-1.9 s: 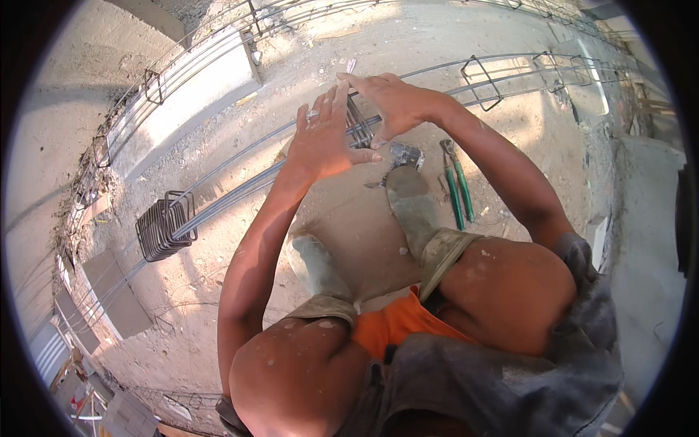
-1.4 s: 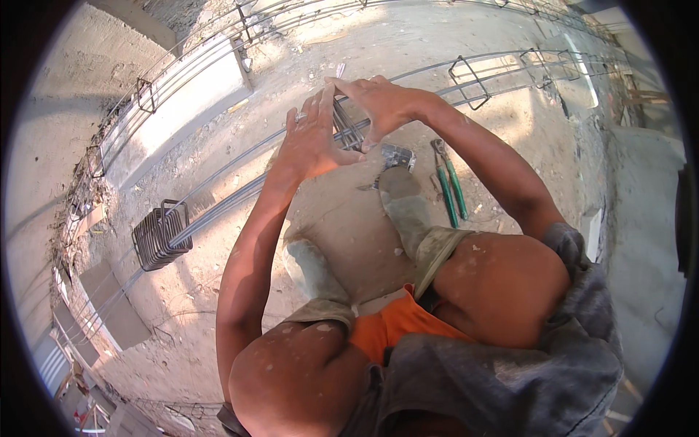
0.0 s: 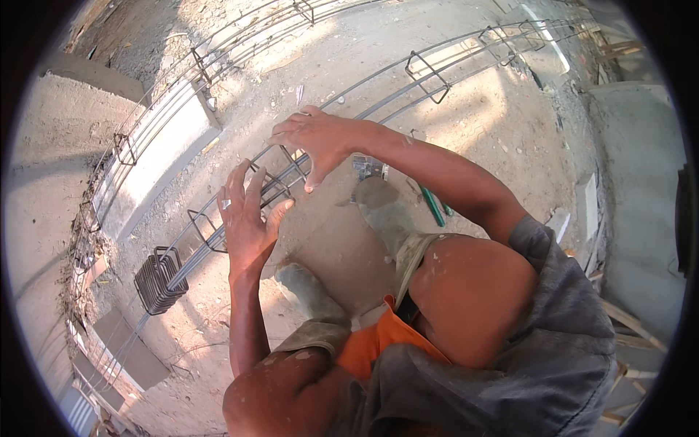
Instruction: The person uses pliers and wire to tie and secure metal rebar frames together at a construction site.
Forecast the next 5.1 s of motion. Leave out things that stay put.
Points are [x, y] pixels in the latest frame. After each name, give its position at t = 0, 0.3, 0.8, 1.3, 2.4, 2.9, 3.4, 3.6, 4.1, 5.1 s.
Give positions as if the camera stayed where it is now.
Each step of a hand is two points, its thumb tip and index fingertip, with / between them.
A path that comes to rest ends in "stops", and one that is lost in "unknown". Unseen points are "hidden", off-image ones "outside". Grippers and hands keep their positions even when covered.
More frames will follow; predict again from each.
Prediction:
bundle of square rebar stirrups: [161, 281] [161, 281] [143, 305] [156, 282] [155, 284] [122, 335] [124, 339] [116, 323] [125, 325] [125, 325]
left hand: [293, 201]/[261, 170] [275, 182]/[260, 162] [175, 251]/[164, 247] [157, 266]/[150, 255] [154, 288]/[148, 288] [110, 319]/[107, 325] [157, 281]/[146, 277] [126, 308]/[118, 313] [230, 213]/[219, 198] outside/[190, 433]
right hand: [317, 183]/[273, 140] [311, 173]/[264, 127] [339, 155]/[332, 137] [343, 149]/[333, 132] unknown

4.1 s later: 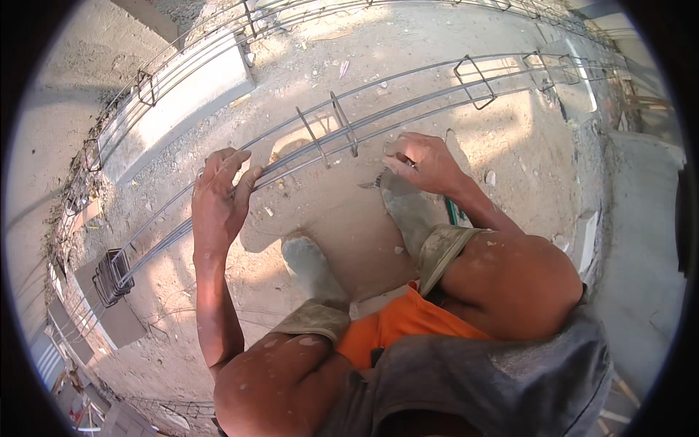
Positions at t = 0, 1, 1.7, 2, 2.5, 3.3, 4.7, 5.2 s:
thin tie wire: hidden [433, 145] [648, 249] hidden [551, 193] [437, 148] [421, 148] [355, 150]
square rebar stirrup: [312, 138] [312, 138] [312, 138] [312, 138] [312, 138] [312, 138] [302, 125] [262, 168]
left hand: [256, 172]/[247, 155] [211, 435]/[184, 414] unknown
right hand: [390, 161]/[394, 153] [448, 136]/[444, 131] unknown

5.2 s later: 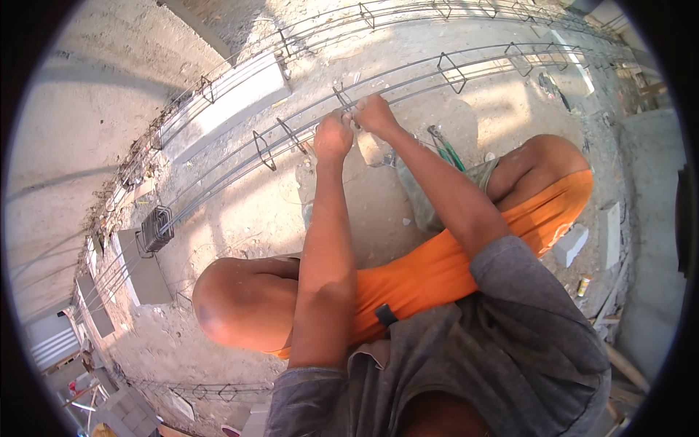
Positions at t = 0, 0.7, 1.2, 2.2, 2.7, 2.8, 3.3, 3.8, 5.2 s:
thin tie wire: [366, 131] [363, 145] [359, 132] [363, 130] [378, 121] [387, 114] [419, 97] [417, 92] [373, 121]
left hand: [348, 114]/[343, 115] [349, 102]/[342, 114] [346, 102]/[339, 118] [362, 113]/[352, 107] [365, 110]/[360, 111] [366, 110]/[362, 112] [368, 115]/[362, 114] [363, 116]/[361, 117] [361, 130]/[365, 122]
right hand: [353, 114]/[356, 113] [370, 164]/[369, 164] [363, 140]/[359, 137] [362, 135]/[358, 133] [374, 114]/[377, 112] [375, 107]/[379, 104] [374, 100]/[381, 90] [374, 119]/[376, 110] [376, 118]/[379, 114]

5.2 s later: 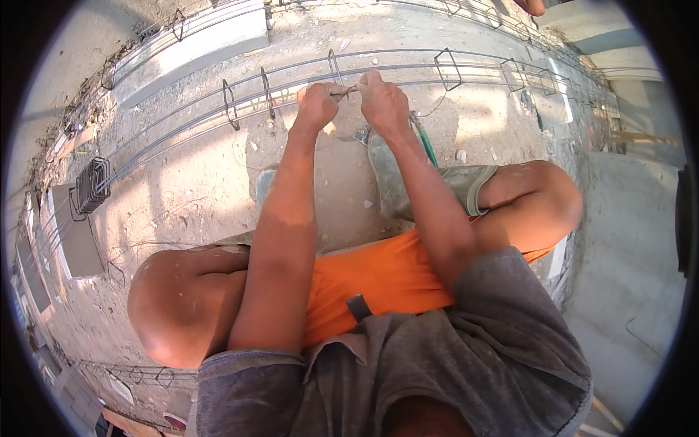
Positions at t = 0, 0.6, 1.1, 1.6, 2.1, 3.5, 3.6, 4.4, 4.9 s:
green-handled pliers: [424, 140] [424, 140] [417, 140] [416, 132] [418, 123] [398, 99] [398, 103] [403, 116] [400, 108]
thin tie wire: [358, 92] [328, 131] [336, 142] [338, 135] [358, 86] [356, 109] stops
left hand: [340, 99]/[345, 92] [332, 93]/[338, 79] [334, 90]/[340, 78] [336, 91]/[343, 78] [345, 91]/[347, 77] [361, 94]/[353, 77] stops
right hand: [363, 89]/[367, 86] [322, 158]/[316, 157] [425, 166]/[429, 156] [416, 147]/[425, 143] [422, 140]/[421, 141] [424, 119]/[421, 116] [425, 123]/[420, 122] [427, 141]/[405, 126] [431, 128]/[415, 111]

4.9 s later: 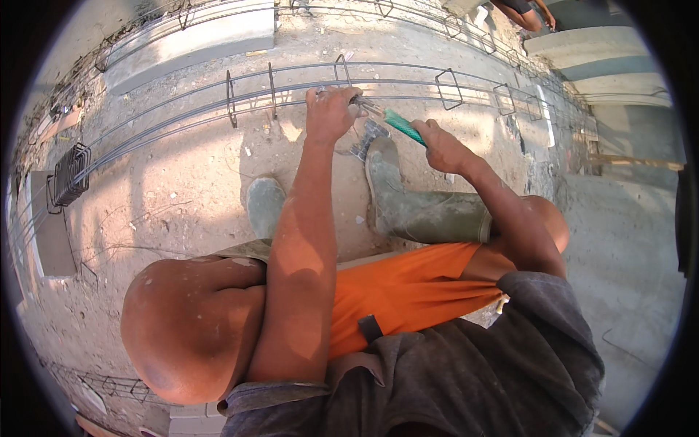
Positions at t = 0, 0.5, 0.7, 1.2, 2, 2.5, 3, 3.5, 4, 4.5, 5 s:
green-handled pliers: [402, 126] [398, 151] [406, 152] [410, 154] [408, 132] [407, 142] [409, 160] [410, 146] [406, 155] [395, 156] [400, 147]
thin tie wire: [360, 120] [418, 108] [421, 118] [435, 131] hidden hidden hidden [379, 110] [384, 107] [389, 104] [395, 101]
left hand: [363, 110]/[358, 93] [365, 128]/[359, 90] [385, 144]/[383, 105] [402, 149]/[405, 148] [421, 143]/[423, 139] [418, 147]/[420, 143] [414, 159]/[418, 153] [417, 144]/[422, 141] [411, 155]/[416, 150] [405, 161]/[407, 158] [412, 162]/[415, 158]
right hand: [431, 148]/[416, 130] [403, 172]/[402, 174] [409, 168]/[405, 171] [421, 173]/[430, 162] [438, 153]/[441, 146] [429, 161]/[433, 159] [409, 186]/[416, 183] [428, 165]/[434, 150] [422, 179]/[428, 166] [402, 188]/[411, 179] [416, 177]/[419, 175]

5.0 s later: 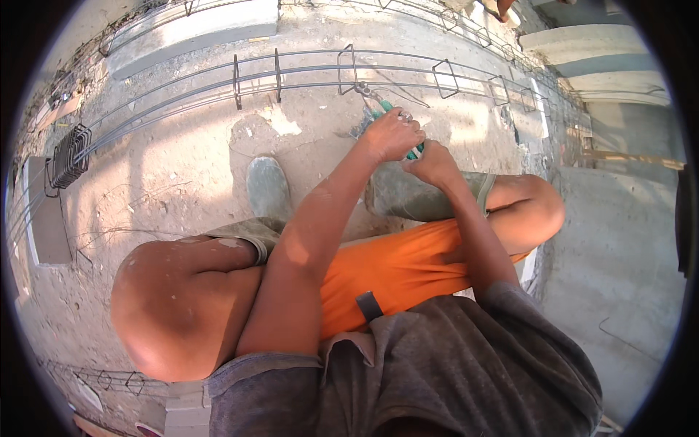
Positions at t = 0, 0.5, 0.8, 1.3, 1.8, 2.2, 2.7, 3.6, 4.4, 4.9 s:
green-handled pliers: [398, 129] [399, 141] [397, 130] [385, 148] [461, 92] [486, 87] [421, 103] [443, 77] stops
thin tie wire: [393, 85] [395, 83] [398, 81] [367, 93] [523, 58] [442, 89] [391, 23] [403, 25] [437, 42] [467, 47]
left hand: [410, 143]/[413, 139] [405, 140]/[408, 137] [400, 139]/[402, 137] [379, 152]/[385, 148] outside [473, 29]/[451, 16] outside/[403, 12] outside outside outside
right hand: [414, 157]/[417, 155] [396, 166]/[402, 169] [404, 159]/[412, 155] [408, 162]/[410, 159] [465, 146]/[454, 144] [489, 141]/[479, 126] [428, 134]/[417, 126] [411, 51]/[423, 22] [438, 53]/[420, 31] [460, 51]/[448, 28]

